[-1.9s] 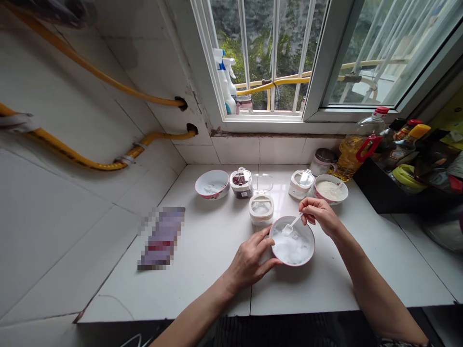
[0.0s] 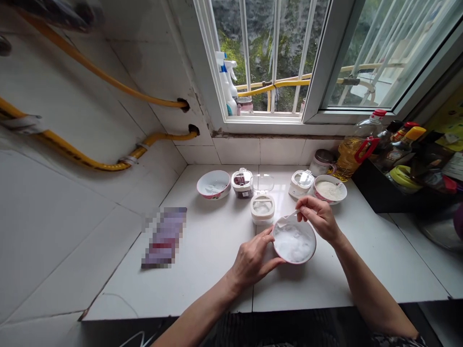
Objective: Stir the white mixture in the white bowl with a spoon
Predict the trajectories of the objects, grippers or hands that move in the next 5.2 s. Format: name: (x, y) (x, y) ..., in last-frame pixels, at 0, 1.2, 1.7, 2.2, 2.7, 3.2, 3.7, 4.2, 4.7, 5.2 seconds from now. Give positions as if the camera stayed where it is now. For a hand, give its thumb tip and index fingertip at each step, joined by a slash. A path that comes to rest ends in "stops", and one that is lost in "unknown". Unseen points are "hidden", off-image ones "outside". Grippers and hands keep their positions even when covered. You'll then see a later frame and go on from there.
small white plastic spoon: (289, 217) (293, 225) (293, 226) (292, 216) (272, 207) (290, 222) (288, 225) (286, 228) (288, 218) (272, 209)
right hand: (299, 208)/(296, 211) (303, 212)/(300, 215) (301, 213)/(298, 217) (303, 205)/(302, 206) (286, 209)/(280, 212) (301, 208)/(298, 212) (296, 217)/(292, 221) (295, 219)/(292, 224) (300, 206)/(298, 207) (285, 211)/(279, 214)

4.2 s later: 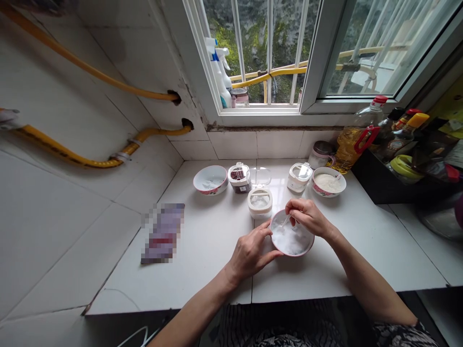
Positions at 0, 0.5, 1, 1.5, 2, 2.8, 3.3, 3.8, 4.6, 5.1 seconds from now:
small white plastic spoon: (284, 221) (286, 212) (269, 202) (289, 217) (288, 218) (285, 207) (271, 201) (287, 216) (289, 217) (279, 193)
right hand: (293, 212)/(290, 217) (298, 199)/(296, 200) (283, 204)/(277, 207) (298, 207)/(294, 211) (296, 206)/(293, 209) (297, 197)/(295, 198) (286, 204)/(278, 206) (296, 205)/(294, 210) (298, 203)/(296, 206) (292, 188)/(291, 190)

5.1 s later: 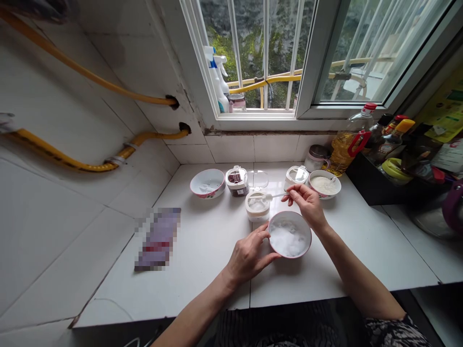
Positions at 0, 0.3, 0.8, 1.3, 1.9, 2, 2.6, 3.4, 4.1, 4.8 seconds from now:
small white plastic spoon: (276, 196) (266, 203) (285, 218) (281, 222) (283, 222) (283, 222) (286, 219) (281, 217) (280, 207) (282, 220)
right hand: (289, 191)/(287, 192) (278, 204)/(271, 207) (292, 205)/(290, 211) (287, 210)/(284, 216) (290, 207)/(289, 211) (291, 206)/(290, 209) (290, 202)/(288, 205) (289, 201)/(288, 205) (294, 199)/(289, 201) (290, 206)/(288, 211)

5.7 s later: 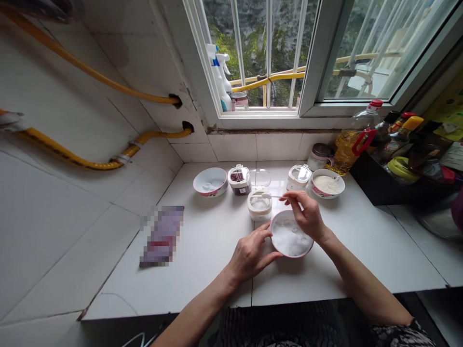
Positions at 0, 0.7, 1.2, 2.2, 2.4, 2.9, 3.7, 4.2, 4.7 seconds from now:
small white plastic spoon: (273, 197) (281, 224) (286, 218) (274, 202) (285, 215) (283, 218) (282, 222) (287, 219) (283, 205)
right hand: (288, 198)/(282, 198) (290, 211)/(283, 215) (294, 204)/(291, 207) (290, 201)/(283, 202) (296, 203)/(290, 207) (293, 207)/(288, 212) (291, 211)/(287, 215) (294, 206)/(291, 209) (294, 195)/(291, 198)

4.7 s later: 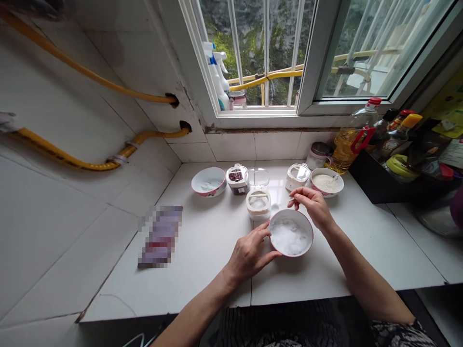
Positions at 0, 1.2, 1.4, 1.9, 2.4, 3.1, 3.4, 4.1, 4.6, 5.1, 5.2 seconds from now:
small white plastic spoon: (282, 204) (284, 220) (285, 218) (273, 194) (286, 214) (284, 220) (282, 221) (284, 212) (271, 201) (285, 213) (284, 214)
right hand: (293, 195)/(290, 197) (292, 207)/(289, 211) (294, 205)/(291, 207) (288, 195)/(283, 195) (296, 203)/(290, 207) (293, 207)/(289, 212) (290, 210)/(285, 216) (294, 199)/(292, 201) (287, 203)/(279, 205) (293, 207)/(286, 212) (292, 210)/(283, 214)

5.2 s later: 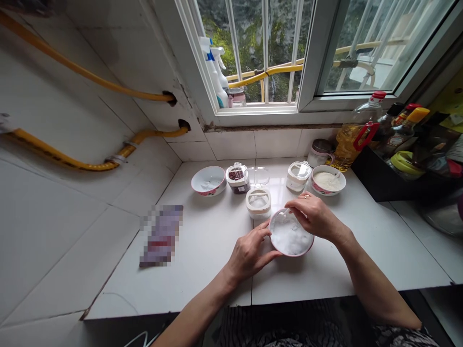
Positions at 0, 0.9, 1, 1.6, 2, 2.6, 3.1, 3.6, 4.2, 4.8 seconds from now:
small white plastic spoon: (284, 213) (285, 216) (285, 216) (283, 219) (280, 221) (286, 211) (270, 198) (282, 218) (285, 216) (269, 198)
right hand: (292, 209)/(283, 213) (292, 207)/(285, 212) (291, 208)/(285, 212) (290, 207)/(286, 212) (287, 210)/(284, 215) (295, 197)/(293, 200) (287, 201)/(280, 203) (290, 209)/(283, 215) (294, 202)/(291, 205) (285, 202)/(277, 204)

